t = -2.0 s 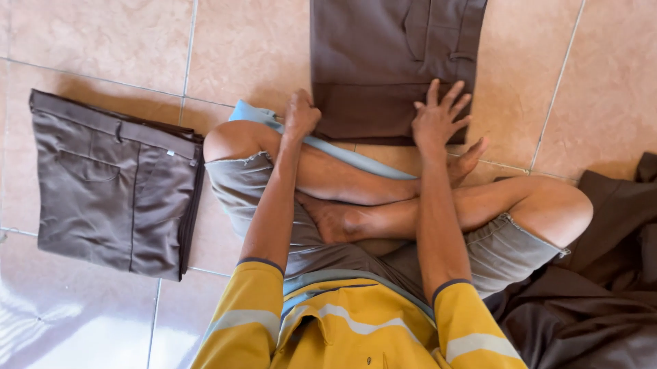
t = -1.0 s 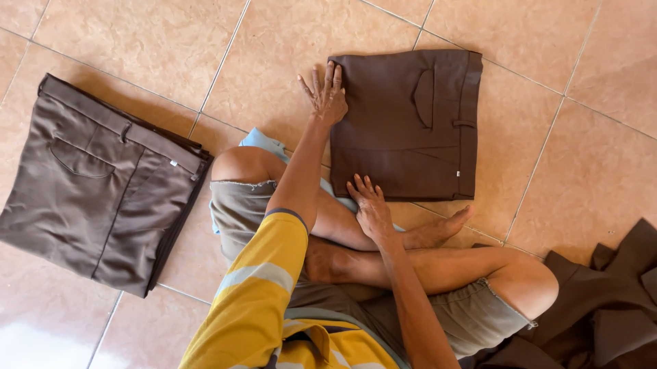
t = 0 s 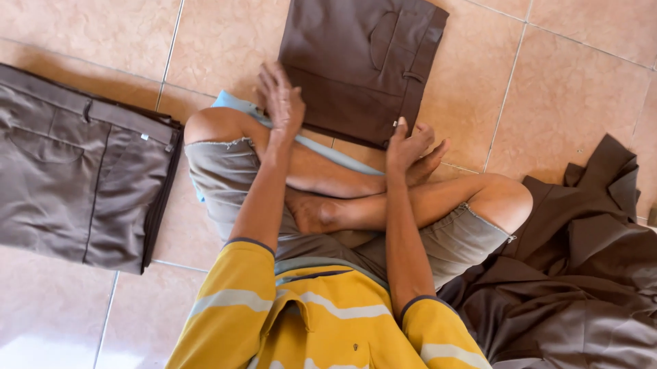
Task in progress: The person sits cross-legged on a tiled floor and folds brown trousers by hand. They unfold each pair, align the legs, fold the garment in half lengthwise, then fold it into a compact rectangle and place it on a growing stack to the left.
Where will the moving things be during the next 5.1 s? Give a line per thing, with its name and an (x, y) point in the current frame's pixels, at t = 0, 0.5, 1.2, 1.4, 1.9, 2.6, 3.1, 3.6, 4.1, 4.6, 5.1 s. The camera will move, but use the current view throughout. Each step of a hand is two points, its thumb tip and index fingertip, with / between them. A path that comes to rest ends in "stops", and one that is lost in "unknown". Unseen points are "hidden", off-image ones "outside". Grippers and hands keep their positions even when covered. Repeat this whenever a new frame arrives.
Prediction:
brown trousers: (359, 62) (358, 62) (355, 61) (356, 62) (360, 68) (368, 70) (281, 85) outside (48, 197) (42, 195) (117, 130)
left hand: (297, 93)/(272, 65) (339, 115)/(293, 69) (335, 114)/(288, 67) (334, 117)/(290, 67) (330, 107)/(290, 67) (295, 70)/(287, 56) (211, 92)/(201, 80) outside (67, 258)/(61, 268) (92, 237)/(54, 248) (108, 197)/(71, 199)
right hand: (402, 123)/(411, 128) (357, 105)/(382, 83) (386, 100)/(407, 90) (397, 99)/(421, 99) (403, 95)/(419, 110) (410, 100)/(426, 99) (351, 65)/(357, 71) outside (111, 132)/(89, 112) (95, 161)/(81, 130) (195, 103)/(193, 64)

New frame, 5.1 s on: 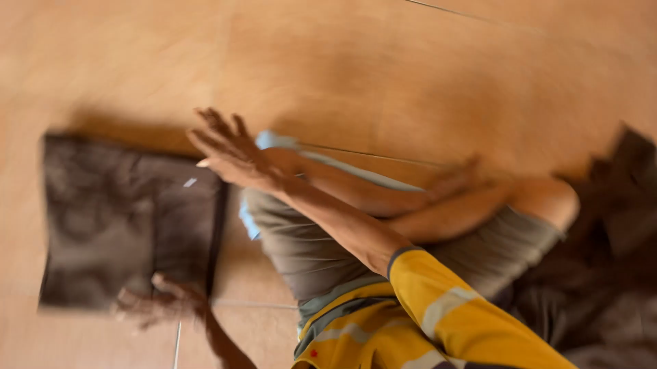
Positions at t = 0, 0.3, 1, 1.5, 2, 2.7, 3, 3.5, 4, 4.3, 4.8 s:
brown trousers: hidden hidden outside outside outside outside (635, 156) (357, 110) (328, 105) (308, 102) (287, 135)
left hand: (156, 278)/(124, 293) (220, 180)/(174, 172) (618, 148)/(633, 86) (627, 288)/outside outside (594, 171)/(620, 175) (528, 78)/(546, 76) (280, 127)/(235, 124) (298, 153)/(249, 133) (283, 152)/(258, 132) (221, 85)/(231, 52)
right hand: (202, 167)/(191, 134) (347, 109)/(372, 73) (623, 215)/outside (584, 288)/outside (563, 277)/(600, 295) (541, 259)/(611, 245) (585, 156)/(613, 146) (388, 119)/(397, 63) (366, 125)/(396, 86) (323, 124)/(324, 113) (303, 274)/(307, 250)

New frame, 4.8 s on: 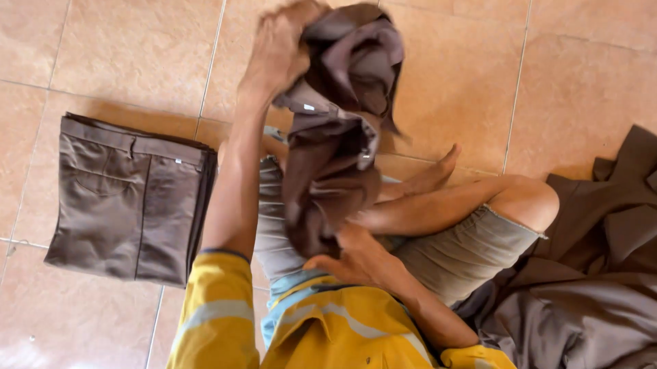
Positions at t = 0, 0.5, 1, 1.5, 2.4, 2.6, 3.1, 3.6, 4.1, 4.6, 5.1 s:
brown trousers: (337, 123) (331, 133) (376, 146) (380, 138) (357, 128) (371, 127) (377, 119) (383, 113) (368, 131) (341, 126) (347, 116)
left hand: (291, 58)/(310, 29) (344, 153)/(326, 121) (373, 161)/(339, 132) (339, 130)/(349, 117) (336, 115)/(318, 109) (361, 127)/(336, 104) (374, 140)/(368, 112) (392, 132)/(373, 93) (371, 125)/(369, 106) (266, 103)/(274, 110) (294, 64)/(295, 72)
right hand: (310, 258)/(321, 236) (385, 127)/(410, 115) (490, 127)/(524, 102) (395, 125)/(396, 119) (396, 109)/(407, 120) (503, 100)/(506, 100) (402, 104)/(405, 110) (424, 115)/(422, 99) (398, 125)/(382, 103) (420, 150)/(431, 112) (442, 126)/(451, 126)

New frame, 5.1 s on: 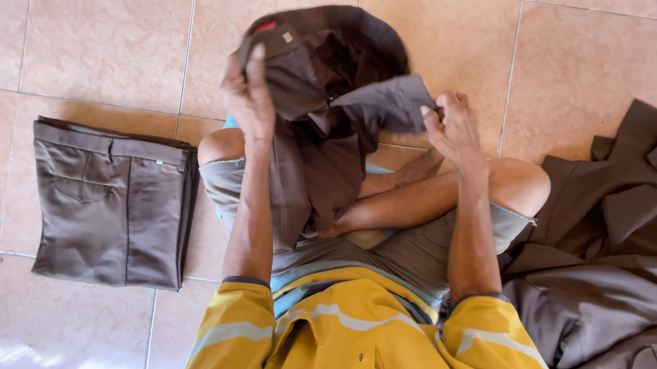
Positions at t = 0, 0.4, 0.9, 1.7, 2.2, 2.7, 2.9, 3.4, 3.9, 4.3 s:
brown trousers: (323, 108) (369, 147) (384, 143) (347, 146) (276, 113) (328, 84) (344, 76) (350, 77) (331, 88) (331, 88)
left hand: (261, 54)/(265, 61) (454, 131)/(461, 120) (417, 111)/(432, 97) (409, 114)/(407, 93) (174, 75)/(179, 86) (176, 79)/(181, 86) (173, 91)/(182, 101) (182, 90)/(186, 103) (176, 91)/(171, 101) (175, 92)/(182, 107)
right hand: (428, 112)/(438, 111) (456, 164)/(458, 140) (440, 165)/(452, 155) (422, 110)/(432, 96) (342, 186)/(316, 165) (404, 128)/(414, 109) (391, 132)/(398, 117) (429, 84)/(429, 47) (433, 134)/(438, 132) (410, 84)/(409, 50)

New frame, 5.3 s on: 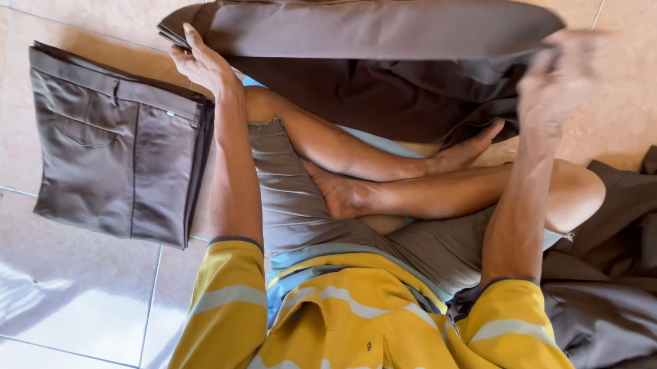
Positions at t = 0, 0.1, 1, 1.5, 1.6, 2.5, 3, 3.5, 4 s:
brown trousers: (370, 56) (361, 64) (358, 70) (358, 67) (358, 68) (388, 41) (306, 1) (323, 42) (373, 13)
left hand: (186, 30)/(196, 45) (183, 33)/(195, 48) (179, 38)/(188, 48) (177, 41)/(187, 51) (176, 41)/(186, 50) (410, 71)/(422, 58) outside outside (249, 30)/(257, 11)
right hand: (543, 64)/(541, 57) (484, 109)/(484, 102) (397, 124)/(386, 114) (401, 111)/(392, 110) (402, 117)/(394, 120) (448, 74)/(441, 69) (408, 61)/(413, 57) (431, 92)/(438, 91) (469, 116)/(480, 98)

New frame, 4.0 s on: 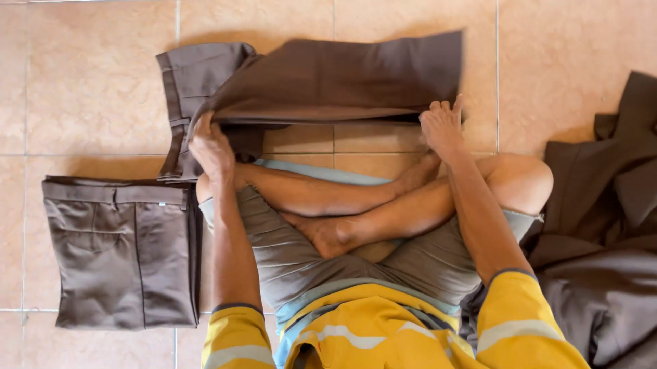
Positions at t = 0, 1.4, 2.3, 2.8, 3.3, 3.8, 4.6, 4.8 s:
brown trousers: (308, 84) (293, 76) (296, 91) (290, 88) (288, 92) (285, 92) (301, 95) (297, 91)
left hand: (212, 124)/(214, 110) (167, 68)/(176, 67) (273, 132)/(271, 117) (274, 123)/(259, 109) (275, 119)/(262, 115) (289, 139)/(285, 129) (296, 142)/(304, 140) (312, 146)/(322, 126)
right hand: (421, 138)/(424, 121) (438, 71)/(442, 52) (389, 134)/(388, 123) (422, 105)/(426, 108) (443, 107)/(454, 107) (452, 101)/(458, 102) (456, 106)/(458, 107) (450, 91)/(454, 87)

